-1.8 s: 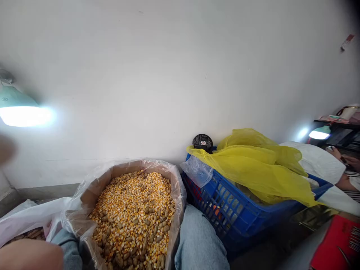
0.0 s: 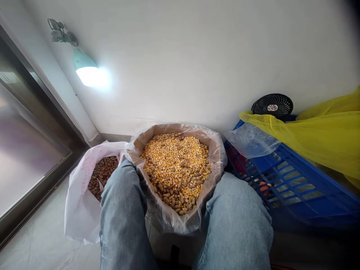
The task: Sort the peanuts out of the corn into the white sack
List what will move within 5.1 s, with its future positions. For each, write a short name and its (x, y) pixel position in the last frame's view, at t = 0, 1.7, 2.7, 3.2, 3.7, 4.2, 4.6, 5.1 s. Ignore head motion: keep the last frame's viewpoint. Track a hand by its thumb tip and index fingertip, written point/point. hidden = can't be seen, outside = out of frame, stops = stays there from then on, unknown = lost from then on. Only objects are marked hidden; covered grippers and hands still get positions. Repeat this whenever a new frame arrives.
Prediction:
second small handful of peanuts: hidden hidden hidden hidden hidden hidden (179, 141) (186, 133)

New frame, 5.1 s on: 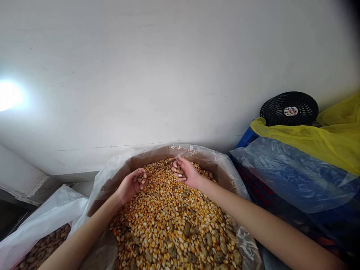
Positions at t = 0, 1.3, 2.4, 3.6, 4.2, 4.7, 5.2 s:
first small handful of peanuts: (141, 179) (140, 186) (141, 186) (261, 250) hidden hidden (176, 208)
second small handful of peanuts: (179, 170) (186, 175) (190, 171) hidden hidden hidden (199, 197)
left hand: (143, 172)/(145, 172) (147, 176)/(148, 176) (147, 173)/(148, 176) (270, 215)/(280, 236) (206, 191)/(199, 203) (192, 232)/(186, 222) (180, 206)/(181, 205)
right hand: (177, 159)/(176, 168) (179, 169)/(180, 175) (184, 162)/(183, 170) unknown

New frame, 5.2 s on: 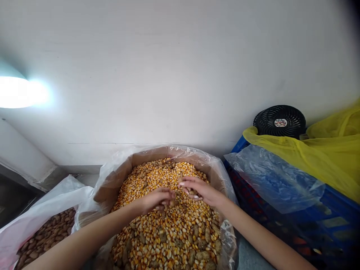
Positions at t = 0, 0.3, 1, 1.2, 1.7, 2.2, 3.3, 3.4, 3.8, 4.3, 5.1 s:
first small handful of peanuts: (169, 200) (158, 188) (163, 192) (164, 193) hidden hidden hidden hidden hidden hidden hidden
second small handful of peanuts: (190, 191) (192, 183) hidden hidden hidden hidden hidden hidden hidden hidden hidden
left hand: (173, 197)/(174, 197) (162, 174)/(165, 182) (169, 204)/(167, 203) (169, 193)/(167, 196) (63, 210)/(67, 211) (11, 229)/(31, 217) (134, 199)/(140, 200) (137, 177)/(142, 186) (150, 185)/(145, 182) (134, 168)/(138, 175) (144, 174)/(140, 176)
right hand: (181, 184)/(180, 186) (190, 173)/(184, 177) (177, 206)/(178, 201) (177, 198)/(178, 194) (174, 192)/(174, 192) (17, 262)/(10, 237) (166, 173)/(164, 169) (178, 167)/(174, 169) (181, 196)/(180, 194) (189, 161)/(186, 167) (182, 168)/(182, 171)

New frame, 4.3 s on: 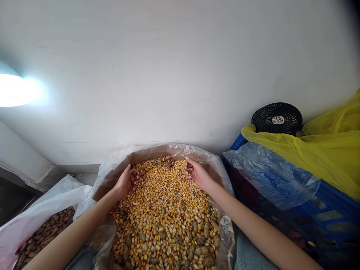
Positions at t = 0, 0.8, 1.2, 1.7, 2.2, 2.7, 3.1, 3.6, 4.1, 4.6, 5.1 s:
third small handful of peanuts: (134, 177) (130, 176) (129, 176) (130, 173) (131, 171) (136, 177) (141, 183) (146, 190) stops
fourth small handful of peanuts: (189, 171) hidden hidden (187, 172) (188, 175) (192, 177) (195, 179) (194, 178) (193, 177) (192, 176) hidden
left hand: (133, 166)/(137, 174) (142, 172)/(139, 175) (130, 162)/(133, 169) (145, 177)/(143, 177) (133, 165)/(134, 169) (158, 188)/(157, 190) (161, 202)/(161, 201) (156, 180)/(154, 188) (160, 186)/(156, 195) (162, 217)/(164, 212) (152, 177)/(149, 185)
right hand: (187, 159)/(185, 165) (181, 166)/(180, 169) (182, 175)/(185, 177) (182, 166)/(181, 171) (180, 165)/(187, 174) (196, 193)/(196, 195) (190, 169)/(191, 177) (183, 206)/(186, 205) (177, 195)/(182, 195) (190, 167)/(187, 171) (179, 199)/(180, 200)

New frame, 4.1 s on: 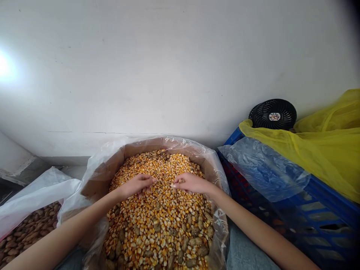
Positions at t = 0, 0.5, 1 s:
left hand: (156, 180)/(151, 189) (157, 210)/(159, 206) (147, 170)/(145, 179)
right hand: (174, 189)/(178, 189) (189, 161)/(184, 164) (175, 192)/(175, 193)

